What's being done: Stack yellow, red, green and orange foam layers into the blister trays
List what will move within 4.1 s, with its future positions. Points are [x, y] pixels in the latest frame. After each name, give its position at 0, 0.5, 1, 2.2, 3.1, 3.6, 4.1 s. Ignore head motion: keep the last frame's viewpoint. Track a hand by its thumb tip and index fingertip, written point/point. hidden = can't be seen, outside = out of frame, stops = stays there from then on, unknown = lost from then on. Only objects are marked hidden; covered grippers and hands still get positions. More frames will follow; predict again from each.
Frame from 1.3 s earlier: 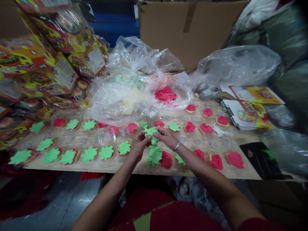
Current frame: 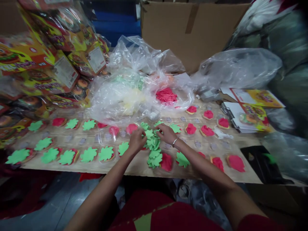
green foam lettuce leaf: [149, 134] [142, 132] hidden [132, 127] stops
green foam lettuce leaf: hidden hidden hidden [152, 139] [200, 167] [203, 159] [205, 159]
left hand: [145, 137]/[146, 136] [143, 134]/[145, 135] [114, 136]/[109, 134] [147, 142]/[146, 137] [199, 175]/[196, 157] [170, 155]/[169, 151] [144, 142]/[144, 140]
right hand: [157, 132]/[155, 130] [145, 134]/[145, 131] [135, 128]/[133, 128] [158, 143]/[159, 142] [201, 170]/[204, 169] [206, 162]/[202, 157] [159, 136]/[159, 135]

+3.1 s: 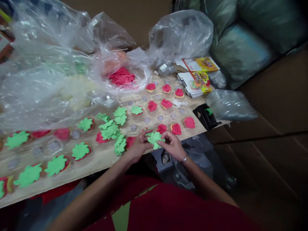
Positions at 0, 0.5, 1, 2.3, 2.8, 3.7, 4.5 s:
green foam lettuce leaf: [155, 139] [161, 131] stops
green foam lettuce leaf: hidden hidden hidden [142, 106] [147, 107] [151, 105] [151, 105]
green foam lettuce leaf: hidden hidden hidden [114, 114] [121, 115] [164, 102] [167, 102]
left hand: [155, 146]/[154, 131] [130, 139]/[129, 136] [101, 137]/[102, 134] [109, 113]/[110, 111] [120, 114]/[119, 113] [113, 123]/[111, 122] [107, 134]/[102, 134]
right hand: [158, 141]/[161, 139] [165, 132]/[162, 129] [117, 125]/[119, 123] [142, 102]/[142, 99] [143, 106]/[142, 105] [166, 103]/[166, 99] [110, 120]/[114, 121]

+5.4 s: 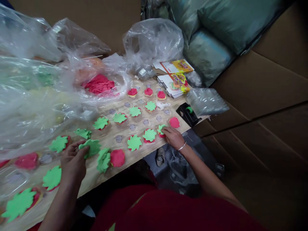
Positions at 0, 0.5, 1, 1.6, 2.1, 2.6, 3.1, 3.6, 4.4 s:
green foam lettuce leaf: hidden hidden hidden hidden hidden [168, 130] [175, 121] [174, 124] [174, 124]
left hand: [90, 146]/[85, 142] [108, 146]/[104, 142] [153, 141]/[153, 142] [160, 130]/[158, 132] [157, 126]/[157, 125] [154, 134]/[149, 125] [128, 138]/[125, 135] [75, 156]/[74, 156] [74, 167]/[76, 158]
right hand: [165, 135]/[160, 132] [161, 141]/[160, 132] [165, 131]/[164, 132] [168, 131]/[167, 132] [162, 136]/[159, 133] [164, 130]/[165, 130] [176, 122]/[175, 117] [140, 129]/[138, 129] [89, 150]/[86, 150]

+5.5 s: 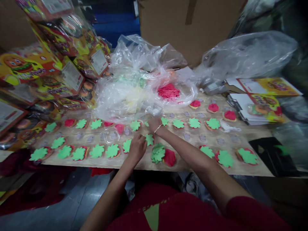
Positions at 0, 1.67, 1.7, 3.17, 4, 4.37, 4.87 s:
green foam lettuce leaf: [147, 123] [227, 110] [228, 110] [232, 115] stops
green foam lettuce leaf: hidden hidden hidden [152, 151] [190, 115] [203, 103] [194, 101]
green foam lettuce leaf: hidden hidden hidden hidden [148, 135] [133, 145] [139, 147]
left hand: [146, 141]/[147, 140] [167, 145]/[161, 141] [166, 146]/[161, 141] [148, 148]/[147, 149] [150, 135]/[147, 133] [134, 145]/[133, 142] [139, 146]/[136, 142]

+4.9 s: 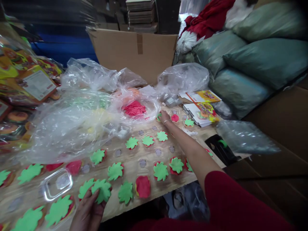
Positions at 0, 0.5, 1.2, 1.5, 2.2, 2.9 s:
green foam lettuce leaf: [159, 116] [165, 118] stops
green foam lettuce leaf: [102, 190] [131, 169] [177, 116] [175, 118] [177, 122] [177, 122]
green foam lettuce leaf: [126, 192] [126, 192] [126, 192] [126, 192] [127, 200] outside
left hand: [101, 189]/[96, 185] [129, 173]/[127, 163] [115, 196]/[110, 188] [115, 202]/[109, 197] [123, 202]/[121, 203] outside
right hand: [159, 117]/[159, 114] [153, 125]/[153, 127] [178, 116]/[177, 114] [178, 118]/[177, 115] [129, 192]/[129, 191] [77, 174]/[74, 175]

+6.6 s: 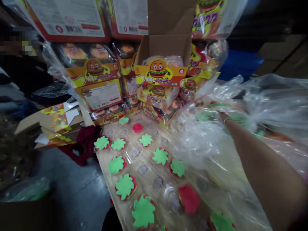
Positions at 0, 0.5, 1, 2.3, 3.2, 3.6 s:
bunch of green foam lettuce leaves: hidden hidden [245, 140] outside outside outside

